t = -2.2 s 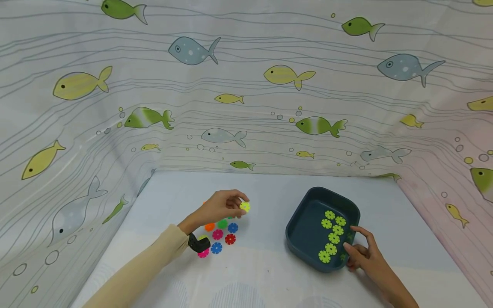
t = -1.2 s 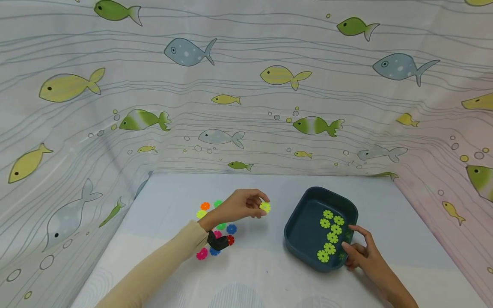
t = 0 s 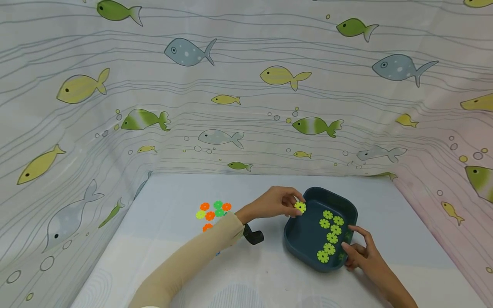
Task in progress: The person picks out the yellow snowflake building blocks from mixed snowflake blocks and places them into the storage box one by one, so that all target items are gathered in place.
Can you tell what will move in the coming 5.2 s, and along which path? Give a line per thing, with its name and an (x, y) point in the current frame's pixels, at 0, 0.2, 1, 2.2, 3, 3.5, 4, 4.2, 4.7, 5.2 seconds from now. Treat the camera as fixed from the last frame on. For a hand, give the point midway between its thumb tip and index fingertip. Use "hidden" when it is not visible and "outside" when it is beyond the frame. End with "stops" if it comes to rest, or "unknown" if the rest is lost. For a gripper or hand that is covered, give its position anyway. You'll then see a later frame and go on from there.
yellow snowflake block: (300, 207) (305, 209) (323, 214) (323, 226) (322, 231) stops
left hand: (298, 210) (303, 211) (322, 217) (322, 229) (321, 235) (321, 235) (321, 229) (319, 227) (313, 224) (296, 223)

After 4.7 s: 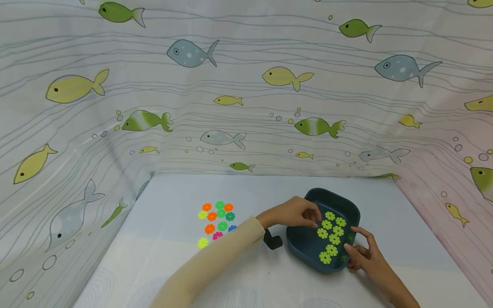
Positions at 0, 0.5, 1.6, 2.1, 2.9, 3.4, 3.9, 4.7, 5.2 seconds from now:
left hand: (315, 225) (299, 224) (252, 226) (228, 223) (205, 218) (199, 217) stops

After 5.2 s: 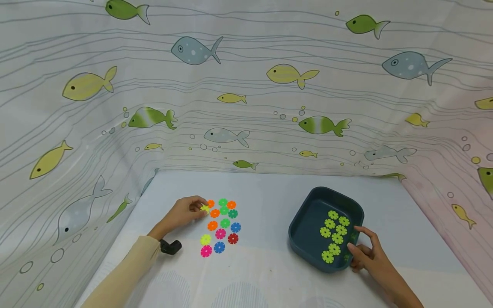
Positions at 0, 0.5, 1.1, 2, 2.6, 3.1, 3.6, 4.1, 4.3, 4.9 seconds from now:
yellow snowflake block: (205, 209) (210, 208) (221, 210) (238, 210) (250, 214) (257, 213) (267, 213) (276, 212) (280, 212) (295, 215)
left hand: (201, 211) (206, 210) (217, 212) (234, 213) (246, 214) (253, 214) (263, 215) (272, 214) (277, 215) (291, 217)

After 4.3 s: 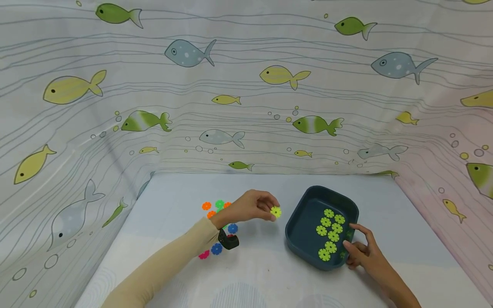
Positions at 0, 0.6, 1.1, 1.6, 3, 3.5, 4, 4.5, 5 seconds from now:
yellow snowflake block: (276, 211) (290, 214) (301, 214) (310, 213) (329, 230) (322, 234) (319, 237) stops
left hand: (272, 214) (286, 216) (298, 216) (307, 216) (327, 232) (321, 237) (318, 241) stops

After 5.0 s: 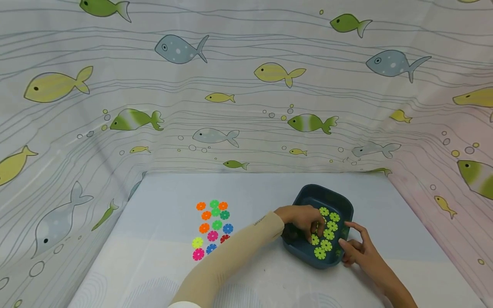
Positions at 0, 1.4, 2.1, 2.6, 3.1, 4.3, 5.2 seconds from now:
left hand: (313, 242) (302, 220) (267, 222) (243, 217) (221, 217) (194, 239) (191, 243)

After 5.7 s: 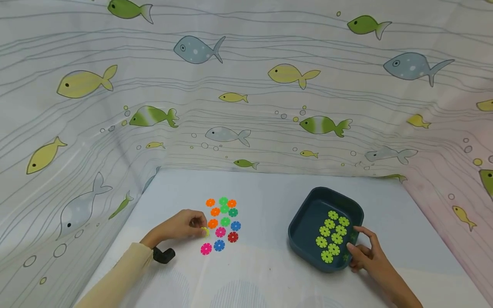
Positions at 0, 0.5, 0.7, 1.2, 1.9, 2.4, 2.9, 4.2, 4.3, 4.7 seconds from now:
yellow snowflake block: (206, 232) (208, 225) (211, 222) (218, 217) (226, 212) (234, 212) (240, 208) (267, 209) (270, 209) (283, 210)
left hand: (200, 233) (206, 228) (207, 226) (213, 220) (223, 215) (230, 214) (237, 211) (264, 212) (267, 212) (280, 214)

